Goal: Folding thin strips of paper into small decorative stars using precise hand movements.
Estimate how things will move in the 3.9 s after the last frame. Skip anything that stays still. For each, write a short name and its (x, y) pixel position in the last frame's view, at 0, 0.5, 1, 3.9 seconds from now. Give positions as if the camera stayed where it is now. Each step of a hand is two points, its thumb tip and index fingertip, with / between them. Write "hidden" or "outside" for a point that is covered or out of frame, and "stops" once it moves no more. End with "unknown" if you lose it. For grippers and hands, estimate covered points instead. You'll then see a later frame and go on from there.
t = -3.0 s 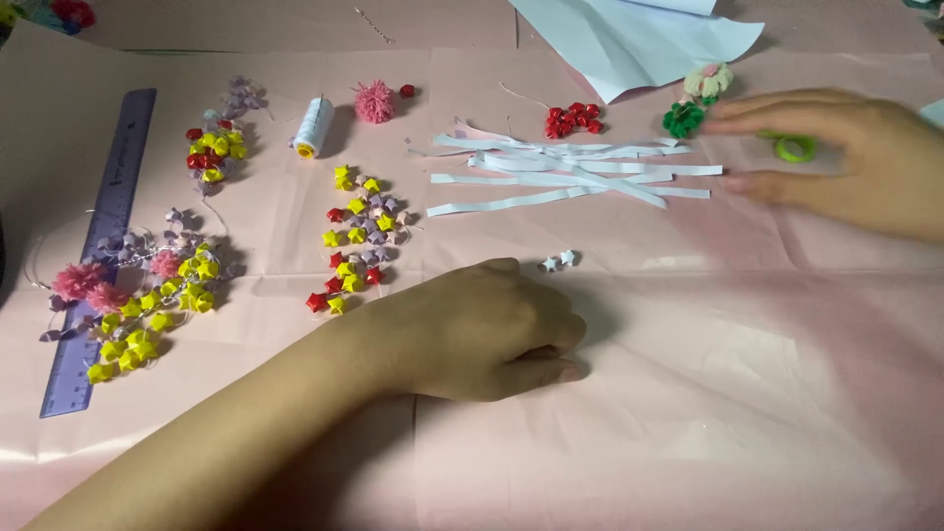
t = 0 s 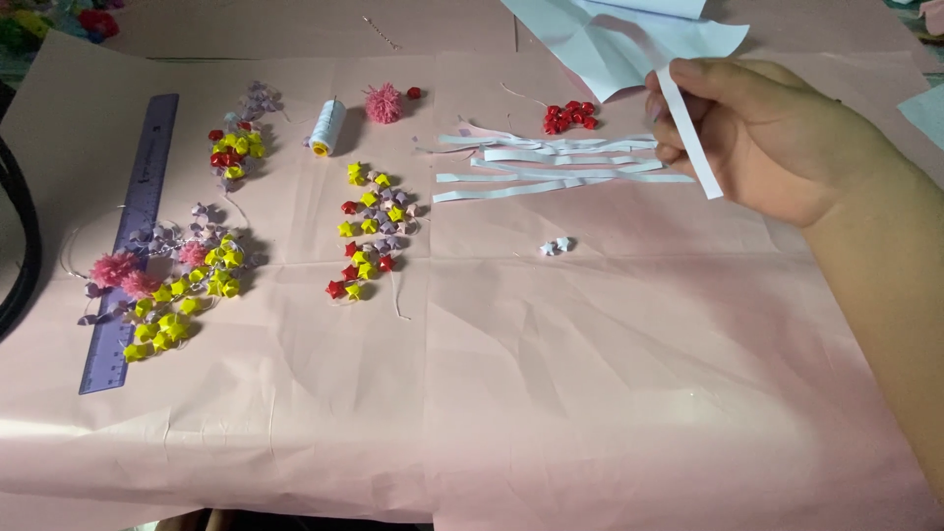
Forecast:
pale blue paper strip: (668, 86) (627, 127) (671, 175) (631, 255)
right hand: (673, 70)/(657, 94) (655, 159)/(643, 186) (686, 170)/(671, 199) (653, 275)/(624, 253)

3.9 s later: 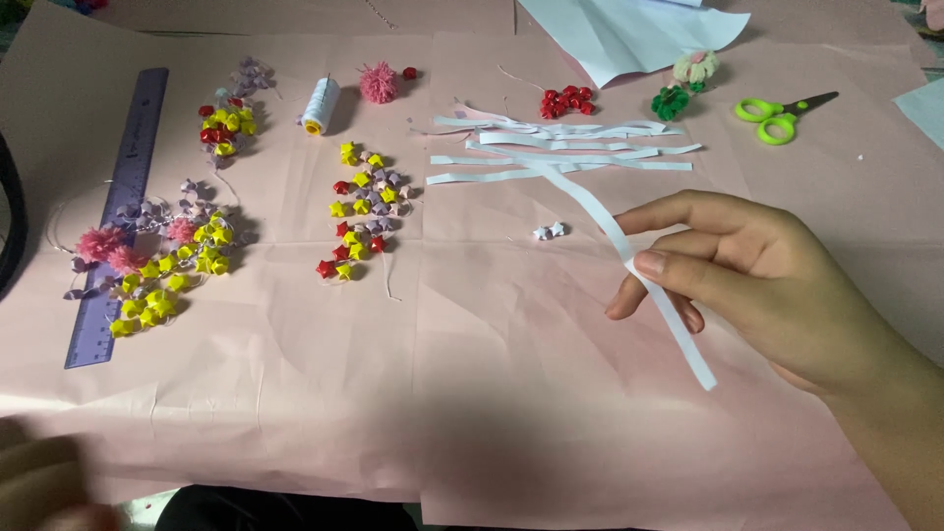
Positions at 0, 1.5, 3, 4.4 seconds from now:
pale blue paper strip: (619, 240) (599, 228) (588, 216) (602, 210)
left hand: (106, 507)/(103, 525) (610, 191)/(590, 208) (608, 168)/(596, 161) (598, 149)/(592, 164)
right hand: (640, 260)/(612, 238) (655, 117)/(633, 107) (627, 181)/(627, 162) (611, 184)/(615, 169)

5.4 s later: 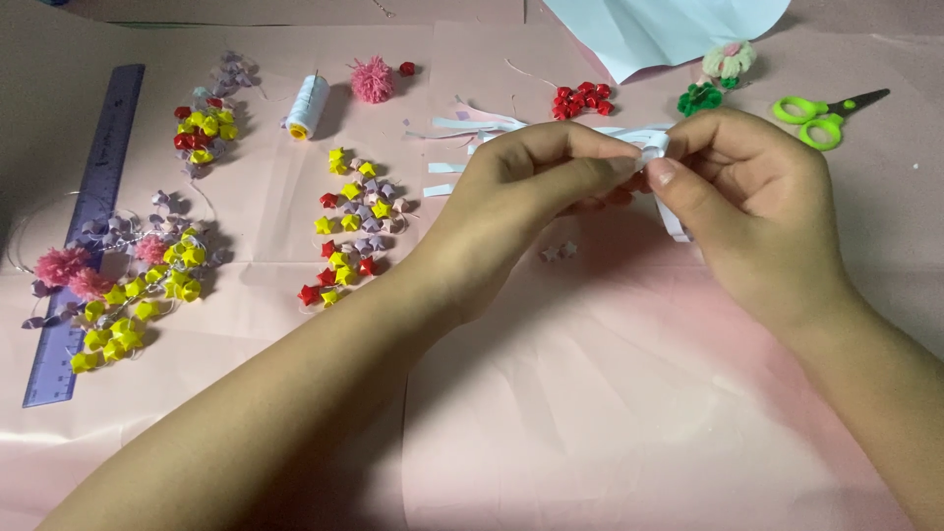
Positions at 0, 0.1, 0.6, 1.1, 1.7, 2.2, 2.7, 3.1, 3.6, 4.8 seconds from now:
pale blue paper strip: (656, 156) (655, 156) (655, 159) (644, 202) (622, 172) (615, 197) (618, 196) (630, 187) (621, 193) (600, 218)
left hand: (625, 165)/(635, 175) (609, 160)/(647, 167) (641, 176)/(640, 176) (631, 166)/(632, 154) (611, 173)/(602, 188) (622, 179)/(612, 195) (623, 177)/(615, 185) (622, 174)/(627, 186) (619, 176)/(612, 188) (625, 188)/(607, 202)
right hand: (658, 162)/(660, 171) (658, 164)/(660, 177) (660, 171)/(654, 172) (646, 173)/(652, 172) (632, 172)/(637, 150) (638, 174)/(634, 152) (638, 172)/(635, 125) (644, 166)/(652, 143) (637, 175)/(641, 151) (632, 179)/(631, 167)

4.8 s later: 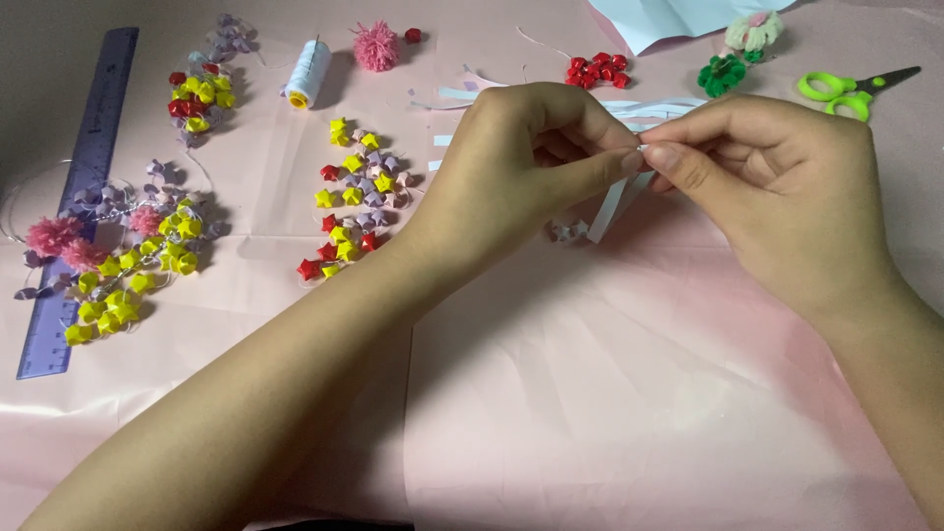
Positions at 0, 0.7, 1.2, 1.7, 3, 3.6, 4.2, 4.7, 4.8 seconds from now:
pale blue paper strip: (617, 192) (599, 193) (597, 197) (600, 192) (620, 175) (638, 176) (652, 168) (663, 132) (662, 128)
left hand: (645, 158)/(626, 173) (625, 156)/(613, 175) (619, 164)/(615, 174) (628, 157)/(621, 168) (639, 132)/(636, 153) (644, 129)/(629, 159) (642, 110)/(634, 170) (665, 153)/(660, 141) (660, 134)/(660, 133)
right hand: (651, 151)/(651, 138) (651, 149)/(648, 145) (647, 148)/(645, 143) (649, 152)/(658, 142) (656, 149)/(661, 145) (662, 150)/(663, 158) (679, 137)/(683, 127) (678, 127)/(683, 112) (680, 120)/(680, 107)

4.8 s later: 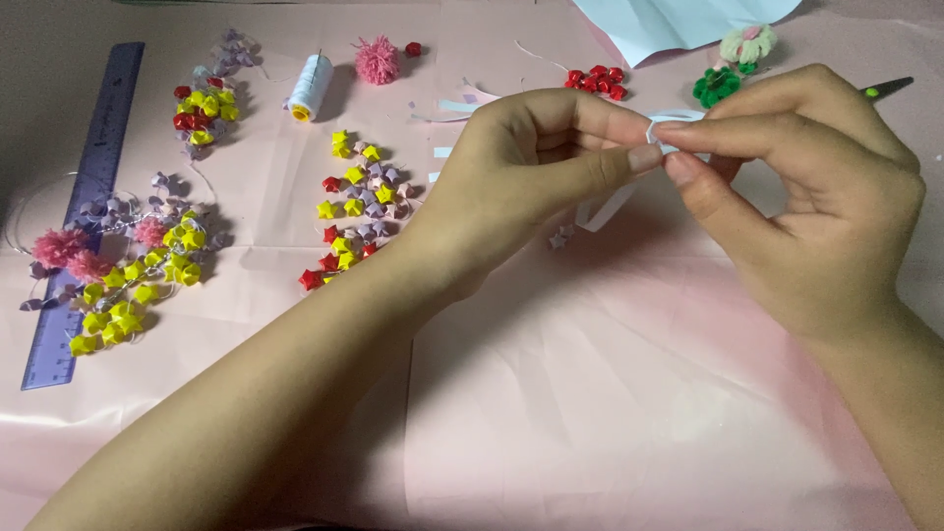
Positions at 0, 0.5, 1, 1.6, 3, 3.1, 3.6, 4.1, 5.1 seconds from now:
pale blue paper strip: (658, 143) (664, 155) (660, 159) (653, 157) (662, 169) (659, 168) (659, 157) (641, 170) (647, 127)
left hand: (655, 150)/(656, 148) (655, 165)/(659, 177) (652, 179)/(638, 189) (648, 162)/(634, 178) (643, 186)/(635, 199) (638, 185)/(629, 200) (639, 181)/(641, 183) (627, 177)/(617, 204) (637, 130)/(628, 158)
right hand: (676, 135)/(675, 123) (675, 142)/(687, 147) (675, 142)/(683, 156) (662, 161)/(684, 143) (672, 173)/(685, 168) (671, 170)/(680, 171) (669, 159)/(673, 155) (659, 161)/(667, 151) (679, 132)/(678, 112)

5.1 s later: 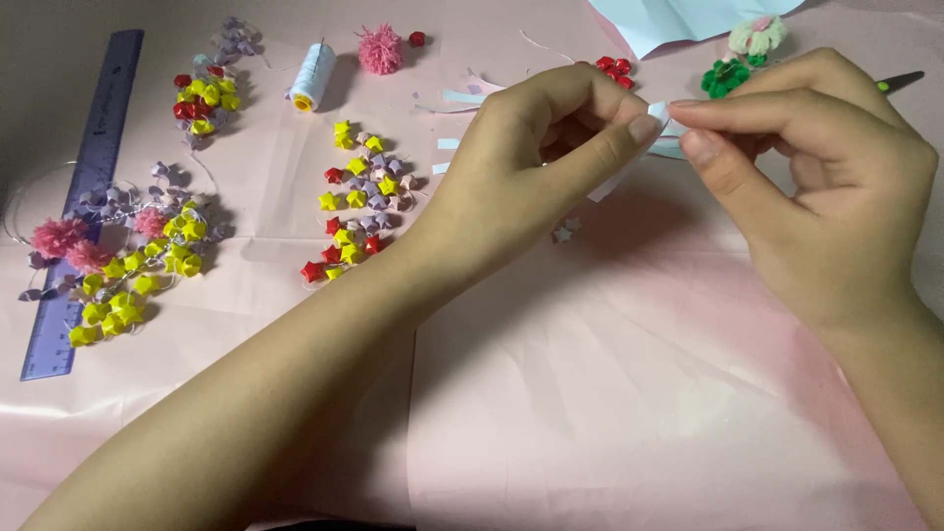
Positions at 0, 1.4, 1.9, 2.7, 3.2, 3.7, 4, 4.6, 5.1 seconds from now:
pale blue paper strip: (656, 117) (662, 151) (655, 148) (661, 135) (669, 138) (666, 143) (666, 143) (658, 120) (668, 123)
left hand: (648, 117)/(638, 148) (642, 165)/(644, 167) (646, 159)/(633, 169) (660, 142)/(663, 159) (655, 147)/(665, 163) (656, 162)/(654, 168) (644, 166)/(649, 173) (657, 144)/(665, 131) (651, 123)/(639, 165)
right hand: (689, 123)/(688, 102) (677, 147)/(681, 145) (668, 151)/(682, 140) (670, 128)/(690, 123) (665, 143)/(685, 114) (672, 139)/(691, 120) (673, 134)/(689, 124) (690, 119)/(677, 106) (702, 118)/(695, 105)

